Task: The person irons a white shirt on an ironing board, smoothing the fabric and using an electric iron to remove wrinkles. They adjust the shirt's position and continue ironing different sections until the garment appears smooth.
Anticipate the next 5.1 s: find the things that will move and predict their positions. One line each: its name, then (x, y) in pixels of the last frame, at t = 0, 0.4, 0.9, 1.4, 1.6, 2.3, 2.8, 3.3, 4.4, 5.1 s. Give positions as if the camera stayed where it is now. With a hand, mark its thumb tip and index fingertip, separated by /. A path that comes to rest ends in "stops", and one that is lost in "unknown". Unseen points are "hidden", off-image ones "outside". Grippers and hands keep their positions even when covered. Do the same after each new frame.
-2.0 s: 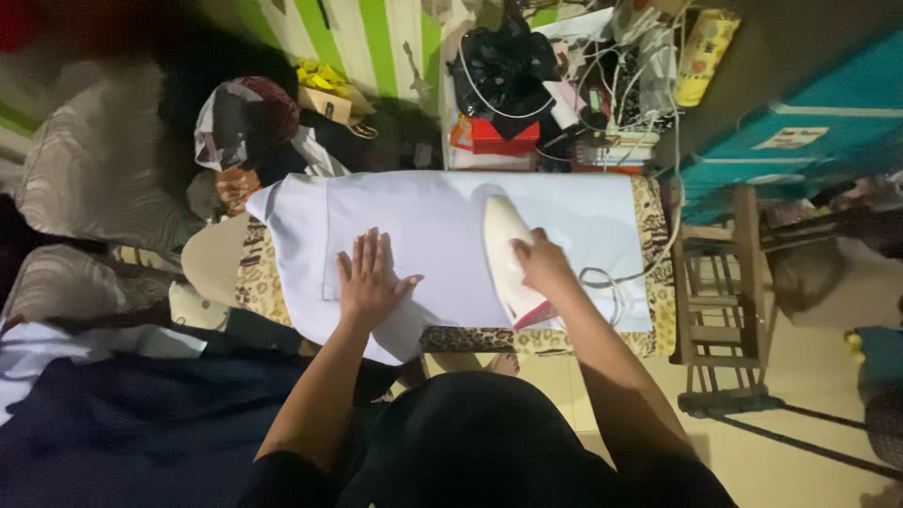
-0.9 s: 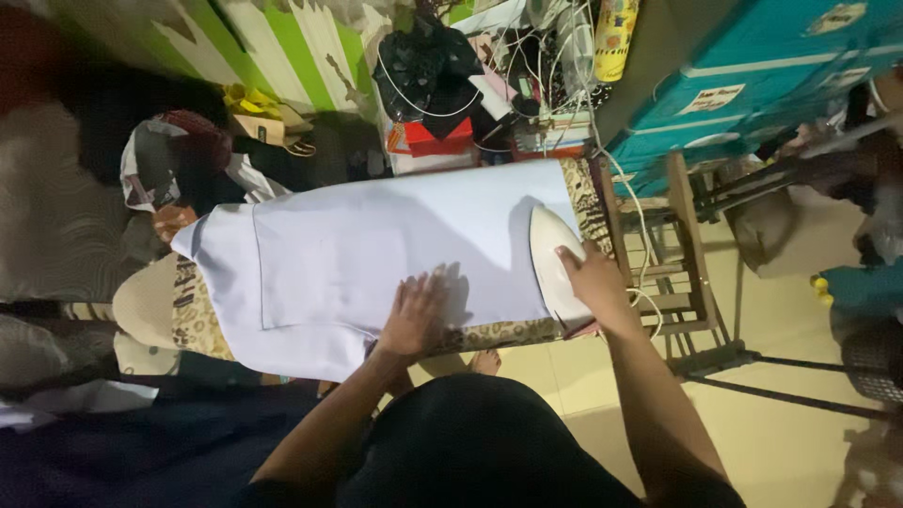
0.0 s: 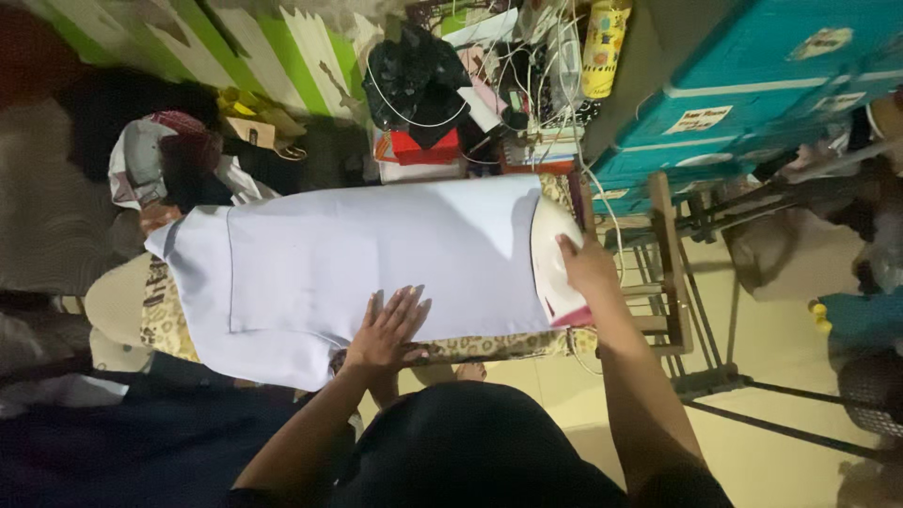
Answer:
white and pink electric iron: (559, 261) (494, 259) (516, 268) (497, 253) (434, 246) (281, 232) (317, 231) (426, 268) (730, 284) (629, 274)
left hand: (430, 357)/(428, 301) (415, 320)/(393, 277) (418, 329)/(372, 272) (388, 308)/(350, 267) (339, 294)/(295, 262) (315, 308)/(272, 269) (321, 309)/(274, 271) (319, 270)/(293, 247) (595, 430)/(620, 388) (493, 347)/(497, 328)
right hand: (559, 235)/(583, 237) (494, 245)/(512, 230) (513, 251)/(535, 238) (486, 244)/(510, 232) (415, 243)/(432, 220) (243, 231)/(271, 214) (279, 228)/(305, 210) (409, 245)/(423, 256) (751, 276)/(749, 290) (638, 257)/(653, 245)

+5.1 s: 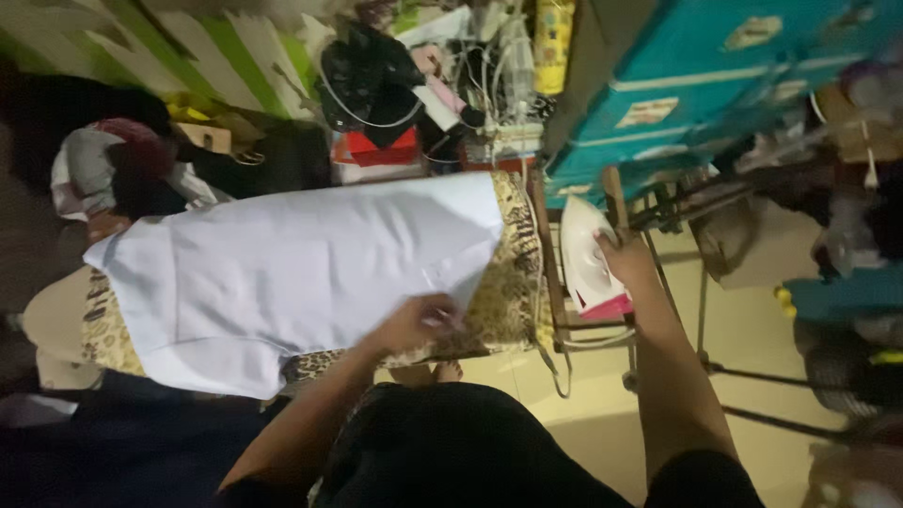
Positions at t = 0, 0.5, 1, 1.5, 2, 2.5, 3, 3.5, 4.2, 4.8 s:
white and pink electric iron: (591, 260) (597, 237) stops
white shirt: (303, 275) (316, 264) (325, 260) (310, 247) (284, 226) (324, 281) (323, 261) (310, 262) (305, 258) (313, 267)
left hand: (449, 333)/(455, 314) (182, 297)/(127, 299) (148, 292)/(147, 306) (119, 262)/(138, 279) outside (137, 367)/(131, 371) (124, 218)/(119, 226) (120, 210)/(122, 209) (128, 202)/(102, 189) (281, 266)/(251, 226)
right hand: (596, 242)/(611, 229) (457, 266)/(481, 260) (492, 262)/(500, 259) (513, 214)/(511, 208) (590, 224)/(582, 211) (516, 343)/(528, 354) (479, 202)/(487, 197) (454, 171)/(477, 178) (455, 168)/(479, 151) (452, 251)/(488, 221)

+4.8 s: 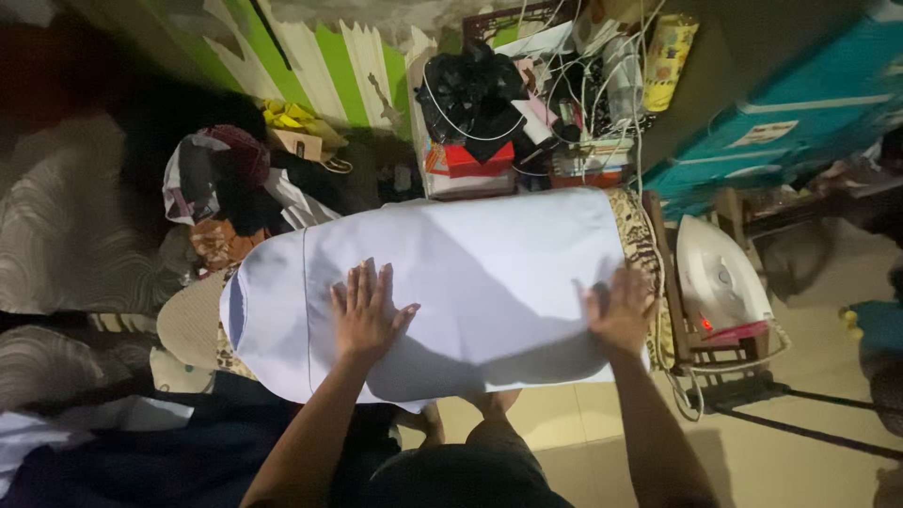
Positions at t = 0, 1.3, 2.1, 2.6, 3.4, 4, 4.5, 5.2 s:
white and pink electric iron: (721, 278) (725, 290) (608, 303) (605, 283) (608, 265) (604, 249) (620, 313) (572, 255)
left hand: (415, 306)/(383, 263) (697, 444)/(692, 384) (569, 360)/(564, 350) (540, 353)/(507, 291) stops
right hand: (582, 292)/(618, 262) (748, 301)/(754, 287) (614, 293)/(626, 255) (611, 271)/(621, 236) (613, 250)/(625, 214) (611, 232)/(623, 198) (632, 313)/(636, 271) (573, 241)/(582, 205)

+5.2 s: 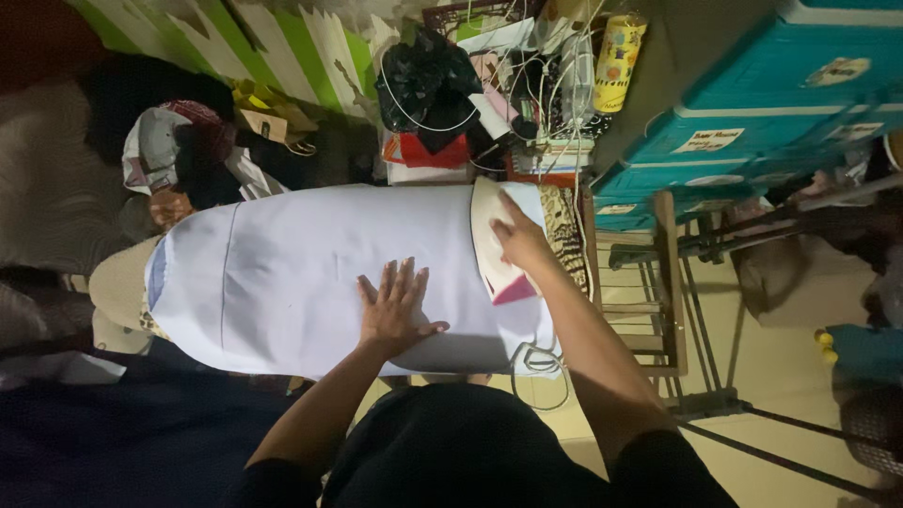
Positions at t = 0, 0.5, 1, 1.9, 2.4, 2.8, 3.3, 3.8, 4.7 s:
white and pink electric iron: (501, 241) (522, 317) (497, 246) (461, 269) (483, 302) (473, 247) (488, 310) (474, 247) (489, 279)
left hand: (446, 332)/(424, 270) (449, 331)/(425, 270) (448, 332)/(425, 271) (407, 301)/(380, 245) (411, 300)/(382, 246) (410, 300)/(382, 246) (410, 302)/(383, 248) (410, 303)/(382, 249) (391, 286)/(369, 242)
right hand: (490, 224)/(504, 191) (518, 315)/(523, 278) (489, 231)/(502, 195) (448, 258)/(457, 222) (473, 293)/(481, 259) (463, 229)/(474, 195) (480, 299)/(487, 264) (463, 232)/(475, 201) (487, 275)/(501, 239)

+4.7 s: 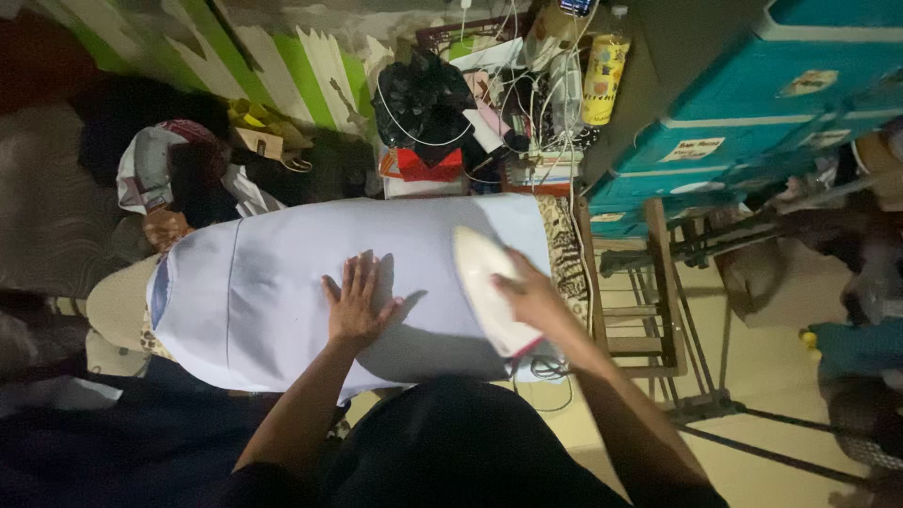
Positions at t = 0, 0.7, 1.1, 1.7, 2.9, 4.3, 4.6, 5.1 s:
white and pink electric iron: (497, 289) (550, 301) (484, 295) (483, 311) (521, 325) (387, 317) (413, 320) (308, 322)
left hand: (398, 301)/(375, 258) (395, 296)/(369, 260) (351, 284)/(331, 255) (337, 302)/(308, 272) (337, 307)/(307, 275) (304, 297)/(293, 271) (193, 299)/(218, 276) (173, 302)/(176, 292)
right hand: (495, 285)/(506, 251) (547, 284)/(563, 268) (484, 299)/(495, 269) (474, 316)/(498, 313) (507, 321)/(536, 317) (366, 318)/(382, 296) (397, 317)/(420, 304) (283, 324)/(317, 304)

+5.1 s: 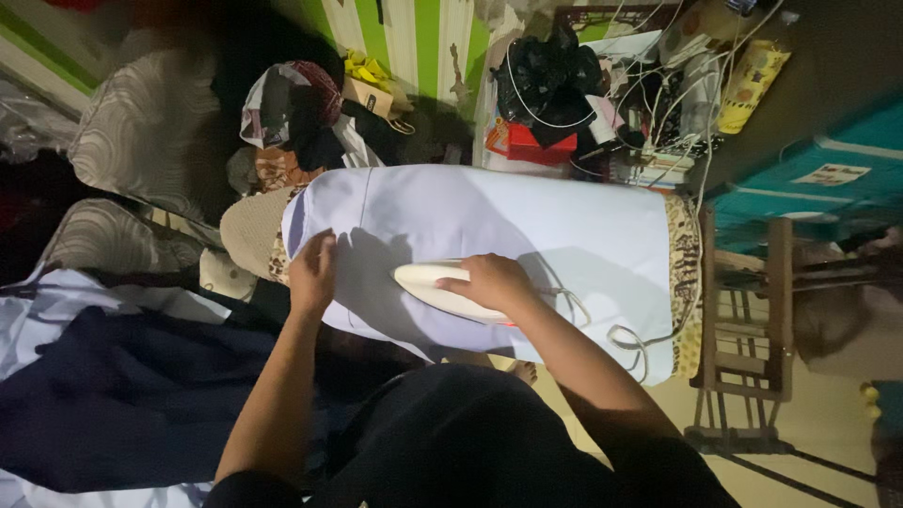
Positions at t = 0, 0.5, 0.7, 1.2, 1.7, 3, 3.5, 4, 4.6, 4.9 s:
white and pink electric iron: (454, 291) (487, 285) (473, 279) (492, 281) (441, 254) (579, 281) (737, 344) (485, 266) (648, 286) (614, 269)
left hand: (333, 241)/(331, 232) (303, 223)/(295, 224) (290, 201)/(317, 211) (314, 199)/(313, 192) (291, 193)/(307, 194) (468, 273)/(450, 225) (445, 267)/(427, 224) (428, 260)/(423, 231) stops
right hand: (437, 288)/(460, 274) (476, 282)/(495, 273) (461, 275)/(484, 268) (481, 274)/(510, 273) (425, 239)/(458, 242) (580, 252)/(603, 274) (728, 307)/(757, 340) (485, 254)/(501, 229) (660, 273)/(686, 255) (616, 256)/(636, 238)

